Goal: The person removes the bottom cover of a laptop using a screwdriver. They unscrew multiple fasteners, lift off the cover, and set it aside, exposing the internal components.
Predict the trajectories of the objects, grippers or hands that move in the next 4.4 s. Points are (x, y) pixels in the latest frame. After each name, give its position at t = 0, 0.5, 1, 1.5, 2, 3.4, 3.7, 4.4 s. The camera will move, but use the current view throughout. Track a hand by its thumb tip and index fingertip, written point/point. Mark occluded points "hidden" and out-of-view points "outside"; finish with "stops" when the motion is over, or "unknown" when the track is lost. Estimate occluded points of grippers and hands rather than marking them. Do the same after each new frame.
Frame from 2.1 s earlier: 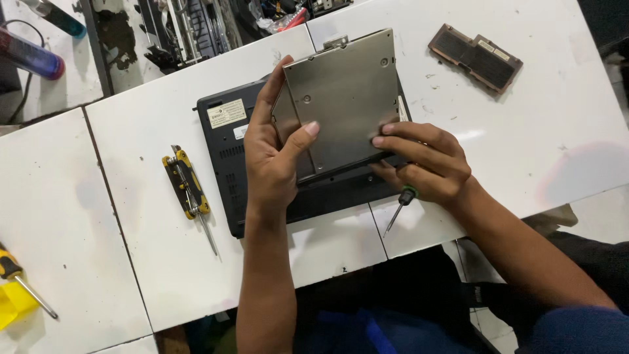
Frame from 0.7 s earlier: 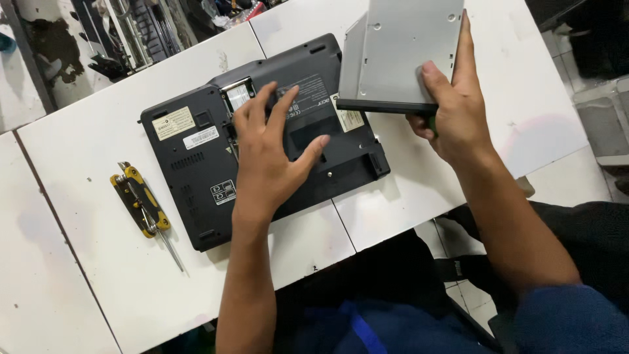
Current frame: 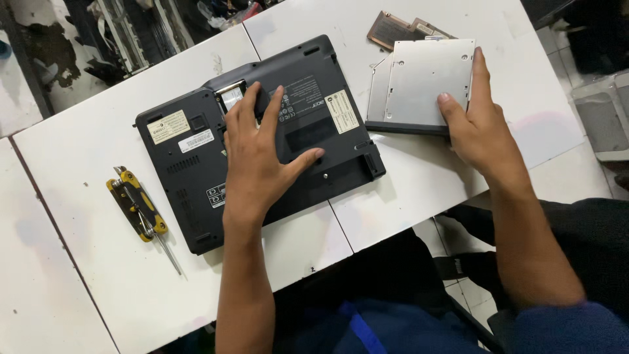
black laptop: (259, 143) (259, 143) (251, 150) stops
green-handled screwdriver: (467, 107) (499, 95) (391, 93) (363, 104) (339, 76) (341, 84) (359, 65) (341, 86)
left hand: (320, 150)/(282, 89) (253, 114)/(232, 88) (251, 120)/(225, 84) (308, 123)/(305, 101) (293, 91)/(296, 95) (285, 93)/(292, 81) (197, 83)/(207, 72) (308, 98)/(302, 58)
right hand: (448, 97)/(481, 49) (502, 106)/(491, 83) (383, 102)/(384, 72) (344, 117)/(344, 100) (324, 92)/(322, 71) (329, 99)/(326, 79) (339, 75)/(342, 62) (330, 99)/(324, 86)

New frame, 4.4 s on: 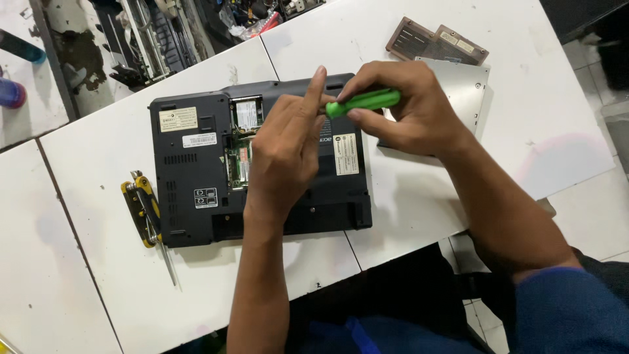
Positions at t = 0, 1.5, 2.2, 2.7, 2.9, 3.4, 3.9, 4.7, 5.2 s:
black laptop: (260, 161) (260, 161) (260, 161) (259, 161) (252, 147) (242, 148) (245, 129) (245, 137) (245, 137)
green-handled screwdriver: (358, 102) (363, 100) (413, 76) (418, 125) (394, 139) (345, 190) (303, 207) (298, 204) (290, 207)
left hand: (323, 113)/(319, 73) (337, 113)/(232, 56) (379, 134)/(380, 137) (348, 139)/(292, 97) (340, 147)/(299, 94) (315, 171)/(322, 130) (274, 150)/(264, 119) (264, 146)/(263, 117) (266, 146)/(264, 117)
right hand: (346, 114)/(341, 101) (357, 104)/(360, 89) (402, 74)/(391, 87) (406, 131)/(400, 125) (379, 146)/(380, 139) (328, 206)/(330, 192) (288, 224)/(290, 211) (287, 221)/(286, 208) (272, 220)/(283, 208)

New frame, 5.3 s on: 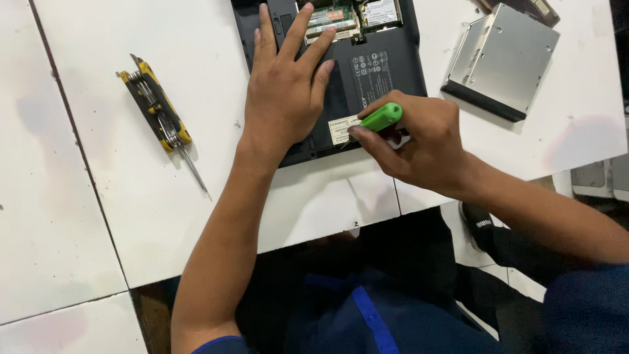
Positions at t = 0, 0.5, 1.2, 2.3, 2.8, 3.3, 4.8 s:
green-handled screwdriver: (376, 120) (369, 131) (362, 131) (364, 139) (369, 136) (373, 151) (364, 141)
left hand: (330, 62)/(332, 29) (326, 68)/(334, 37) (346, 144)/(339, 143) (373, 153)/(368, 136) (363, 149)/(377, 136) (370, 165)/(384, 150) (374, 146)/(368, 134)
right hand: (352, 132)/(365, 122) (353, 149)/(357, 133) (360, 136)/(352, 117) (360, 146)/(374, 134) (384, 147)/(368, 122) (396, 162)/(390, 162) (365, 154)/(366, 135)

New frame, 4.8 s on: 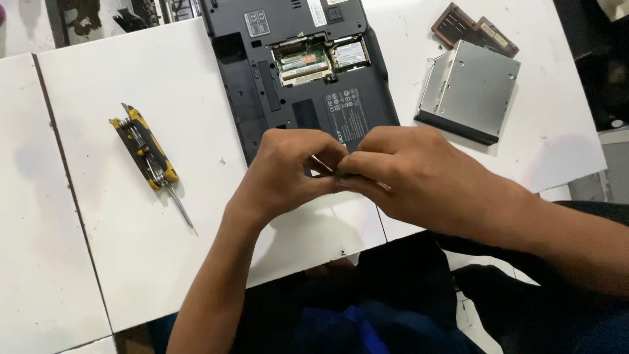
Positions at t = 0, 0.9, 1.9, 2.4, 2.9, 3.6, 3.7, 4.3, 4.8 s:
green-handled screwdriver: (340, 174) (347, 160) (393, 134) (376, 137) (386, 107) (365, 140) (366, 152) (374, 186) (373, 167)
left hand: (351, 178)/(344, 167) (335, 180)/(335, 164) (328, 179)/(332, 129) (343, 155)/(341, 136) (296, 116)/(296, 93) (340, 162)/(337, 138) (340, 169)/(342, 148) (374, 209)/(346, 167) (346, 163)/(341, 130)
right hand: (340, 187)/(340, 168) (342, 171)/(331, 162) (383, 137)/(383, 124) (376, 150)/(364, 128) (377, 120)/(383, 96) (360, 151)/(352, 133) (362, 159)/(353, 143) (370, 203)/(369, 179) (366, 184)/(352, 159)

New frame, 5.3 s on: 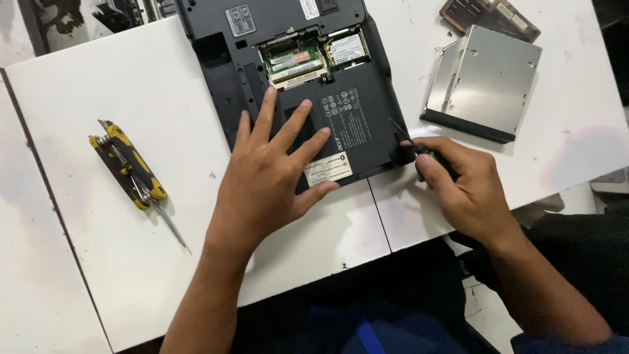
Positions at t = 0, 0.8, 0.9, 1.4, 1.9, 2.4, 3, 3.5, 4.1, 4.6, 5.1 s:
black laptop: (293, 74) (293, 74) (293, 74) (293, 74) (295, 77) (295, 87) (303, 94) (307, 99) (302, 97) (287, 88) (318, 94)
green-handled screwdriver: (425, 154) (450, 201) (449, 201) (429, 199) (407, 201) (348, 221) (379, 200) (394, 190) (383, 187) (355, 191) (404, 173)
left hand: (337, 187)/(326, 134) (352, 164)/(353, 132) (351, 164)/(353, 130) (335, 172)/(337, 125) (285, 213)/(292, 125) (274, 205)/(279, 130) (307, 193)/(300, 112) (285, 164)/(281, 109) (249, 191)/(273, 152) (245, 185)/(265, 140) (302, 192)/(323, 142)
right hand: (424, 158)/(407, 145) (436, 194)/(422, 167) (435, 193)/(419, 166) (416, 188)/(402, 166) (400, 198)/(383, 179) (349, 223)/(328, 202) (363, 195)/(344, 176) (374, 182)/(366, 170) (359, 179)/(353, 163) (334, 186)/(327, 172) (375, 169)/(377, 156)

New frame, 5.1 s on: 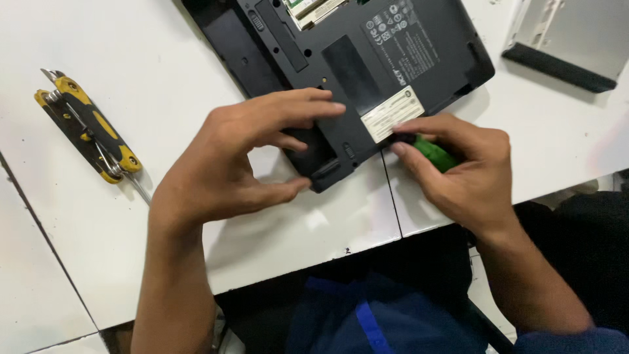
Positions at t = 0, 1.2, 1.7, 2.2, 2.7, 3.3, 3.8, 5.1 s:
black laptop: (329, 44) hidden (283, 41) (259, 68) stops
green-handled screwdriver: (429, 151) (480, 101) (489, 49) (490, 111) (492, 178) (487, 185) (483, 187) (445, 113)
right hand: (393, 145)/(397, 129) (438, 91)/(447, 81) (456, 42)/(468, 36) unknown

